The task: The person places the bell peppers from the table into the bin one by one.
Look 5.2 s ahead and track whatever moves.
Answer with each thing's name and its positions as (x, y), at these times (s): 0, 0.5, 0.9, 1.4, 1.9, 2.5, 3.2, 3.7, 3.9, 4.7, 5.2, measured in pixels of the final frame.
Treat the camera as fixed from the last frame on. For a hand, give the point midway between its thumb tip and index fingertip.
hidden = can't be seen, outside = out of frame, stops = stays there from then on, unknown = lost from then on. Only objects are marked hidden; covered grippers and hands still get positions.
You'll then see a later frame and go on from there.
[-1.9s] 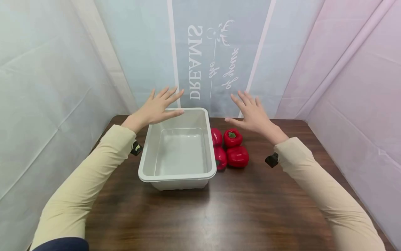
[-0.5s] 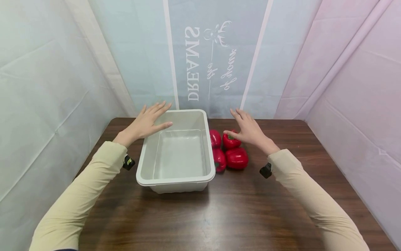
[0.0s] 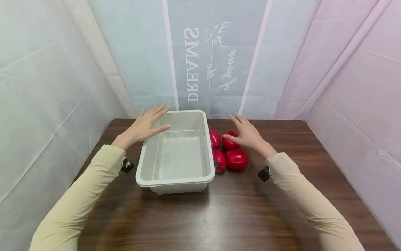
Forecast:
red bell pepper: (231, 141) (231, 141) (231, 141) (231, 141) (230, 139) (230, 137) (229, 129) (228, 125) (228, 123) (227, 120) (226, 118)
right hand: (231, 127) (230, 131) (230, 133) (230, 136) (230, 139) (231, 137) (229, 129) (227, 123) (226, 122) (225, 117) (224, 115)

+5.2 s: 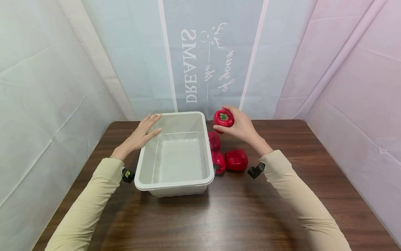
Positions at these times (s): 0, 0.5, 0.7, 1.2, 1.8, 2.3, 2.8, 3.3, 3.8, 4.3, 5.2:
red bell pepper: (224, 119) (221, 117) (219, 115) (214, 114) (210, 114) (207, 115) (205, 116) (200, 118) (198, 120) (196, 123) (192, 126)
right hand: (222, 117) (219, 113) (216, 112) (211, 111) (207, 110) unknown

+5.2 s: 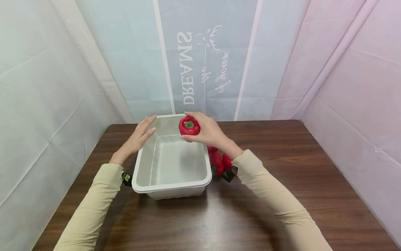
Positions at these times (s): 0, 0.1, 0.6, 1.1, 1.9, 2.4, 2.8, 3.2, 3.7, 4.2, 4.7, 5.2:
red bell pepper: (189, 127) (189, 127) (189, 129) (188, 132) (170, 151) stops
right hand: (186, 125) (185, 126) (186, 128) (185, 130) (189, 123) (195, 123) (198, 123) (204, 123) (209, 124) (213, 124) (214, 128) (213, 134)

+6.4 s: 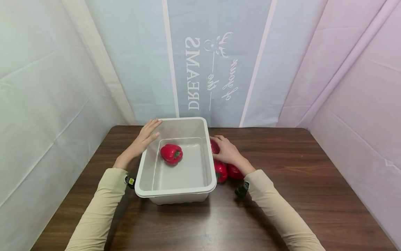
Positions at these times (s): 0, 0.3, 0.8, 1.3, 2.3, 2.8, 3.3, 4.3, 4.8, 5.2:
red bell pepper: (215, 147) (215, 148) (214, 148) (214, 146) (215, 142) (215, 140) (215, 138) (216, 136) stops
right hand: (212, 146) (212, 147) (211, 147) (210, 146) (213, 141) (214, 139) (214, 138) (215, 135) stops

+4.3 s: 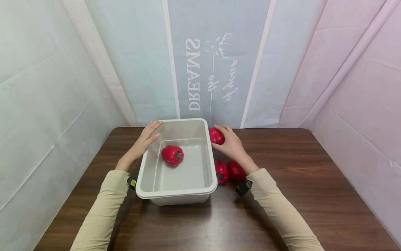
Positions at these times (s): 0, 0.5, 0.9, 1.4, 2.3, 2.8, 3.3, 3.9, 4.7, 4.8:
red bell pepper: (216, 136) (217, 135) (217, 135) (218, 133) (219, 130) (220, 127) (220, 126) (218, 124) (214, 123) (213, 123)
right hand: (216, 135) (216, 134) (217, 133) (218, 132) (219, 128) (219, 126) (219, 124) (218, 122) (214, 121) (213, 121)

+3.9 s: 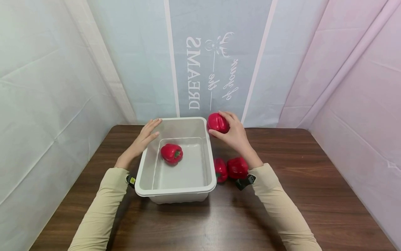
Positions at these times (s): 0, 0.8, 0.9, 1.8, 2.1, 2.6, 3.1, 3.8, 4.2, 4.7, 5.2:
red bell pepper: (218, 123) (214, 122) (213, 122) (207, 122) (205, 121) (203, 122) (199, 124) (198, 128) (196, 129) (195, 131) (194, 132)
right hand: (218, 121) (214, 120) (213, 120) (206, 120) (204, 120) (202, 120) (198, 122) (195, 126) (195, 128) (193, 129) (192, 131)

